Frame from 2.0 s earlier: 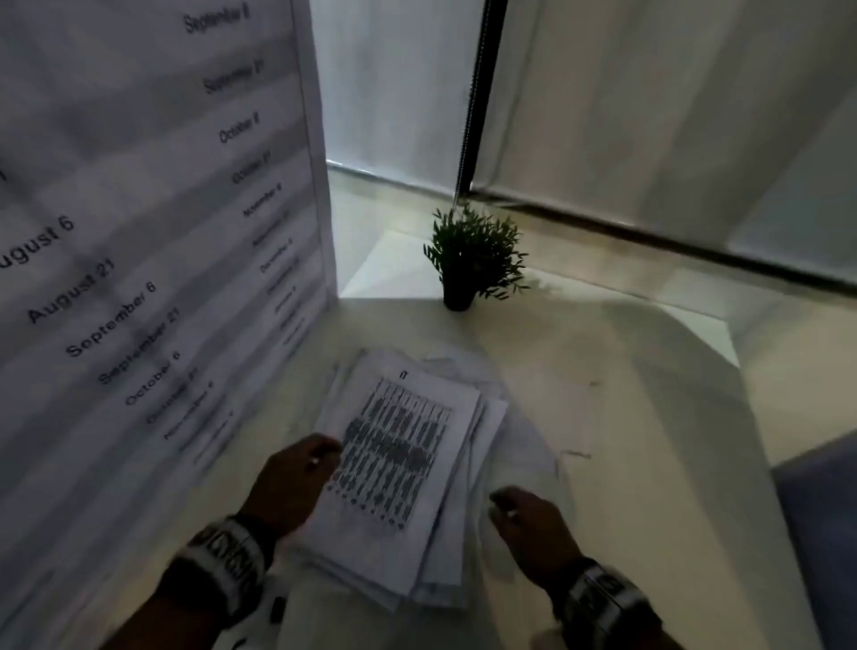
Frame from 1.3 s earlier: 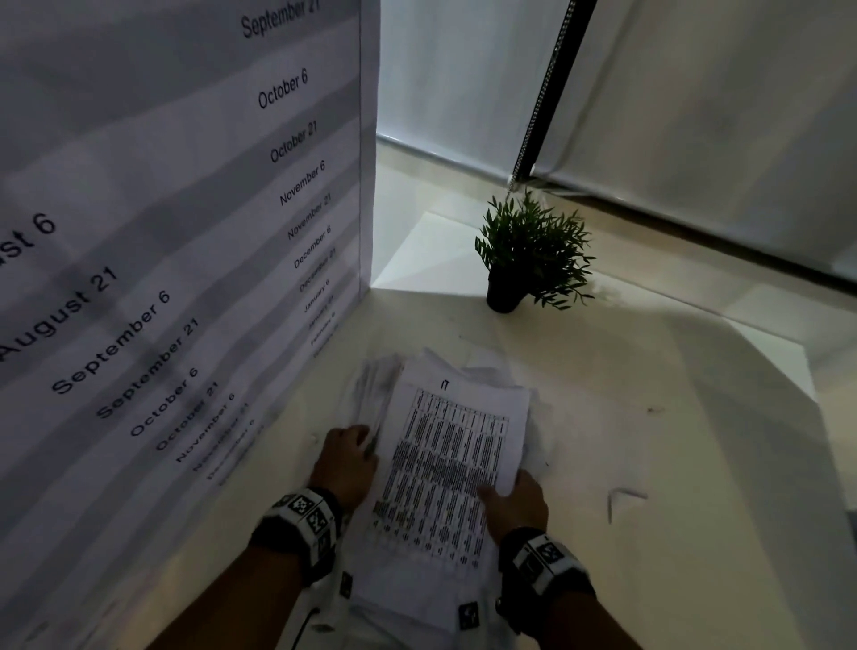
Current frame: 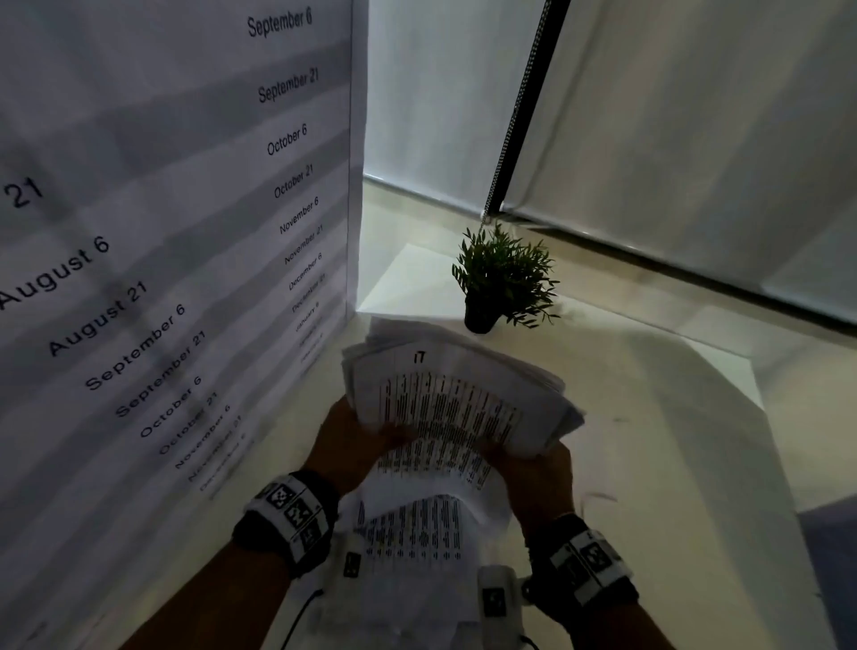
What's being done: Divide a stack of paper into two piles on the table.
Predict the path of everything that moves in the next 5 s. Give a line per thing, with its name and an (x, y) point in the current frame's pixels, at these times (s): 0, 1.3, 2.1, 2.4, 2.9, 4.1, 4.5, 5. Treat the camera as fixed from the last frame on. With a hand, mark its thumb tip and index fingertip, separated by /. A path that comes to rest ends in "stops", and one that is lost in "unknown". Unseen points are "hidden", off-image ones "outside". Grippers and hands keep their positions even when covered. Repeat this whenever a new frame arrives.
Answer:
stack of printed papers: (449, 422) (343, 467) (379, 509) (375, 507) (332, 459) (342, 493) stops
loose pile of printed sheets: (415, 536) (446, 453) (478, 353) (411, 466) (448, 463) (461, 493) (459, 488) (453, 473)
left hand: (419, 426)/(402, 391) (298, 459)/(291, 485) (330, 494)/(327, 510) (319, 466)/(330, 476) (279, 463)/(275, 443) (293, 502)/(284, 477) stops
right hand: (481, 443)/(495, 433) (423, 503)/(465, 492) (553, 351)/(561, 350) (454, 458)/(472, 436) (440, 506)/(503, 500) (474, 510)/(495, 498) (467, 512)/(512, 496) (459, 507)/(501, 485)

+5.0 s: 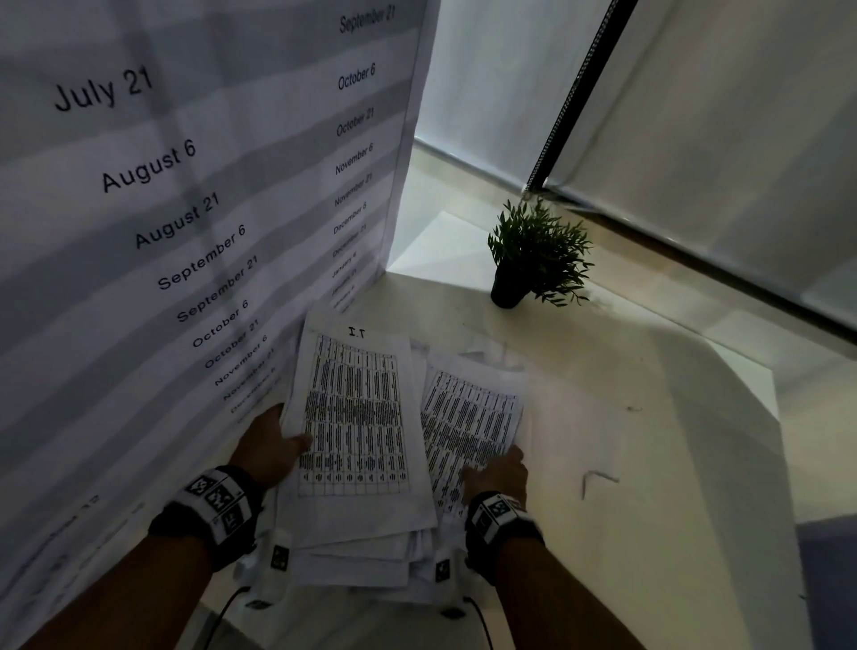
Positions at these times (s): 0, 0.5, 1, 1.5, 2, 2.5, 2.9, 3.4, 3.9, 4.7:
stack of printed papers: (358, 436) (356, 433) (359, 438) (402, 443) (354, 429) (352, 429) (363, 465) (381, 448) (336, 382) (336, 386)
loose pile of printed sheets: (469, 429) (469, 431) (521, 383) (424, 426) (455, 431) (470, 414) (472, 370) (454, 412) (454, 412) (444, 414)
left hand: (310, 434)/(303, 412) (312, 434)/(303, 412) (320, 438)/(307, 420) (317, 408)/(316, 416) (308, 417)/(289, 391) (300, 420)/(291, 395) (331, 437)/(329, 431) (340, 435)/(331, 419) (284, 379)/(274, 353) (287, 383)/(277, 357)
right hand: (467, 466)/(510, 451) (468, 478)/(507, 453) (554, 398)/(564, 394) (463, 430)/(480, 408) (469, 457)/(505, 456) (500, 427)/(504, 437) (521, 383)/(530, 376) (452, 454)/(474, 444) (439, 455)/(512, 432) (464, 434)/(470, 432)

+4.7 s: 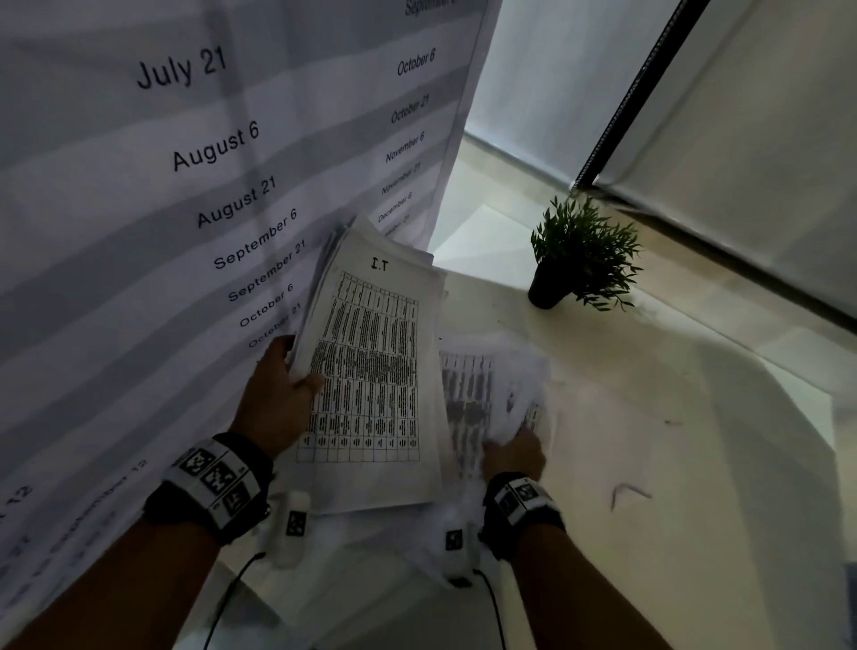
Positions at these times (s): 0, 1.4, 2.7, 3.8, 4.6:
stack of printed papers: (370, 375) (402, 474) (453, 333) (410, 326) (381, 336)
loose pile of printed sheets: (485, 415) (505, 384) (445, 532) (445, 532) (495, 447)
left hand: (323, 369)/(314, 342) (365, 439)/(344, 416) (384, 353)/(386, 318) (358, 317)/(351, 328) (339, 322)/(327, 347)
right hand: (493, 435)/(499, 433) (564, 408)/(561, 421) (507, 382)/(524, 352) (469, 465)/(530, 444) (509, 469)/(533, 462)

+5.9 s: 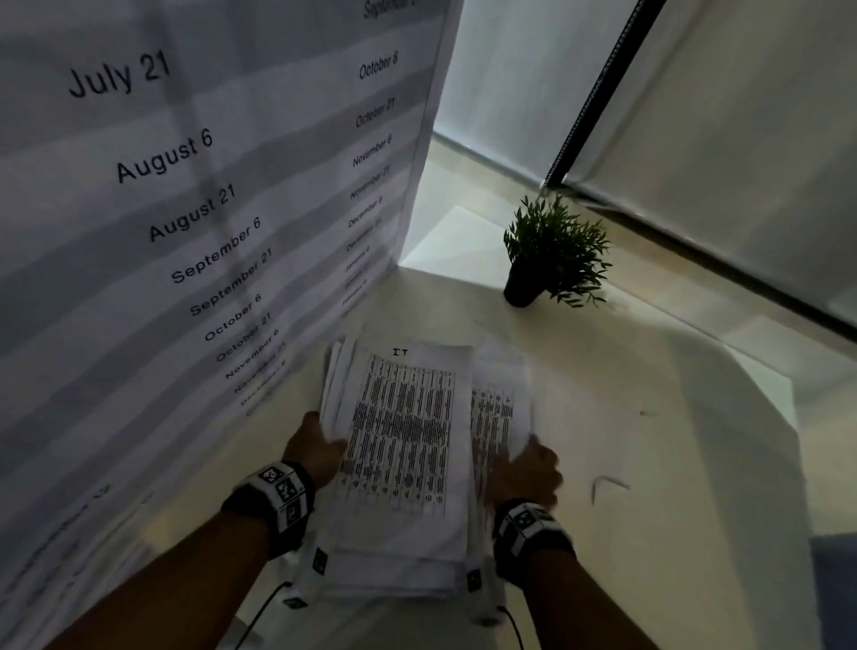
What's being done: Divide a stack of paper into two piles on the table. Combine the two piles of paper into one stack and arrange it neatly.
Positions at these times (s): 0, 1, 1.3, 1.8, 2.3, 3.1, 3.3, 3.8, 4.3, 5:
stack of printed papers: (399, 456) (392, 469) (419, 466) (403, 455) (425, 434) (596, 482) (617, 509) (664, 515) (684, 529) (673, 520)
loose pile of printed sheets: (495, 422) (566, 371) (435, 463) hidden hidden hidden hidden hidden hidden hidden
left hand: (346, 439)/(325, 422) (354, 441)/(339, 418) (339, 419)/(329, 422) (358, 424)/(323, 419) (368, 416)/(363, 392) (530, 432)/(530, 399) (564, 460)/(530, 401) (621, 461)/(627, 440) (676, 477)/(640, 439) (623, 405)/(634, 408)
right hand: (495, 454)/(525, 439) (605, 366)/(614, 369) (476, 452)/(501, 436) (443, 470)/(470, 431) (459, 451)/(486, 413) (658, 495)/(698, 477) (700, 495)/(749, 484) (835, 506)/(846, 502) (827, 504)/(834, 491) (809, 508)/(813, 498)

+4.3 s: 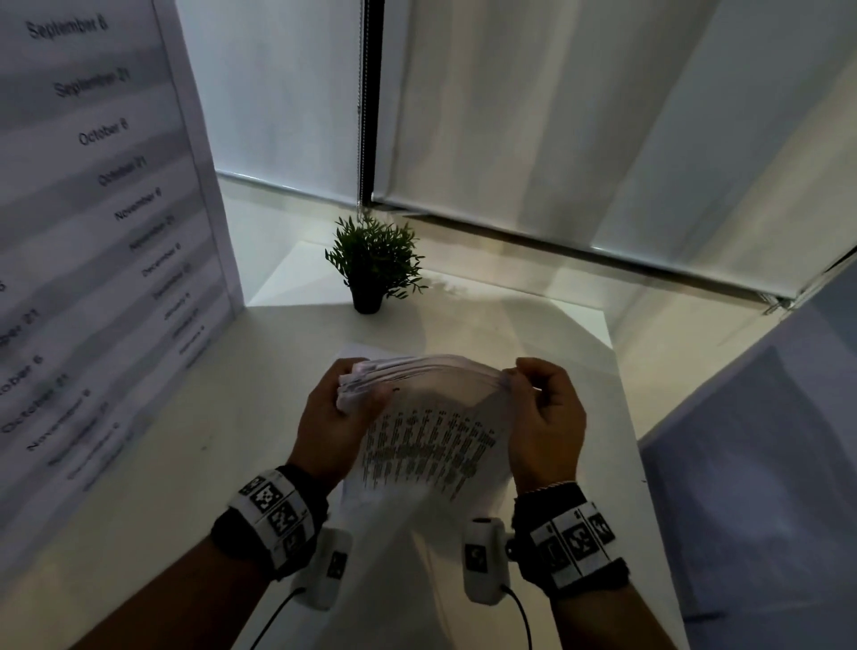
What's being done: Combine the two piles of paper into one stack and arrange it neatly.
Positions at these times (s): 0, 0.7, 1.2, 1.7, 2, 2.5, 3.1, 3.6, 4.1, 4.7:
stack of printed papers: (428, 426) (425, 423) (426, 423) (426, 413) (426, 398) (435, 378) (438, 380) (430, 429) (428, 422) (435, 413)
left hand: (390, 383)/(386, 370) (364, 348)/(370, 348) (353, 347)/(359, 337) (386, 393)/(379, 357) (381, 378)/(377, 352) (373, 374)/(368, 364) (372, 400)/(365, 389) (375, 421)/(368, 421) (360, 354)/(366, 353) (373, 324)/(382, 318)
right hand: (524, 374)/(523, 363) (515, 381)/(514, 373) (525, 380)/(523, 371) (479, 405)/(507, 380) (478, 393)/(497, 382) (468, 394)/(481, 391) (455, 418)/(457, 422) (457, 442)/(478, 428) (526, 381)/(510, 371) (467, 408)/(482, 396)

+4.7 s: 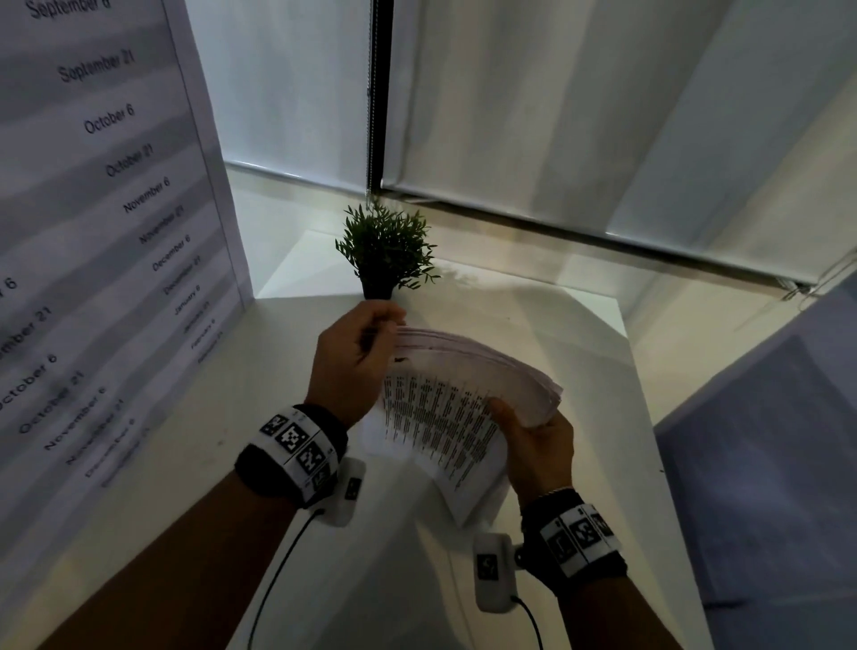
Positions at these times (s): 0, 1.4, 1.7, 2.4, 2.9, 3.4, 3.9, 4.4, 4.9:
stack of printed papers: (458, 409) (431, 428) (423, 434) (427, 436) (442, 405) (430, 434) (431, 441) (436, 445) (430, 466)
left hand: (395, 319)/(403, 312) (343, 414)/(339, 407) (347, 417)/(344, 407) (354, 415)/(349, 409) (355, 386)/(350, 383) (351, 416)/(339, 408) (435, 418)/(433, 398) (440, 414)/(436, 406) (455, 426)/(449, 421)
right hand: (489, 403)/(505, 390) (512, 437)/(531, 423) (530, 427)/(527, 416) (542, 422)/(555, 413) (524, 418)/(540, 405) (513, 443)/(532, 428) (526, 431)/(538, 417) (508, 449)/(538, 423) (510, 442)/(520, 426)

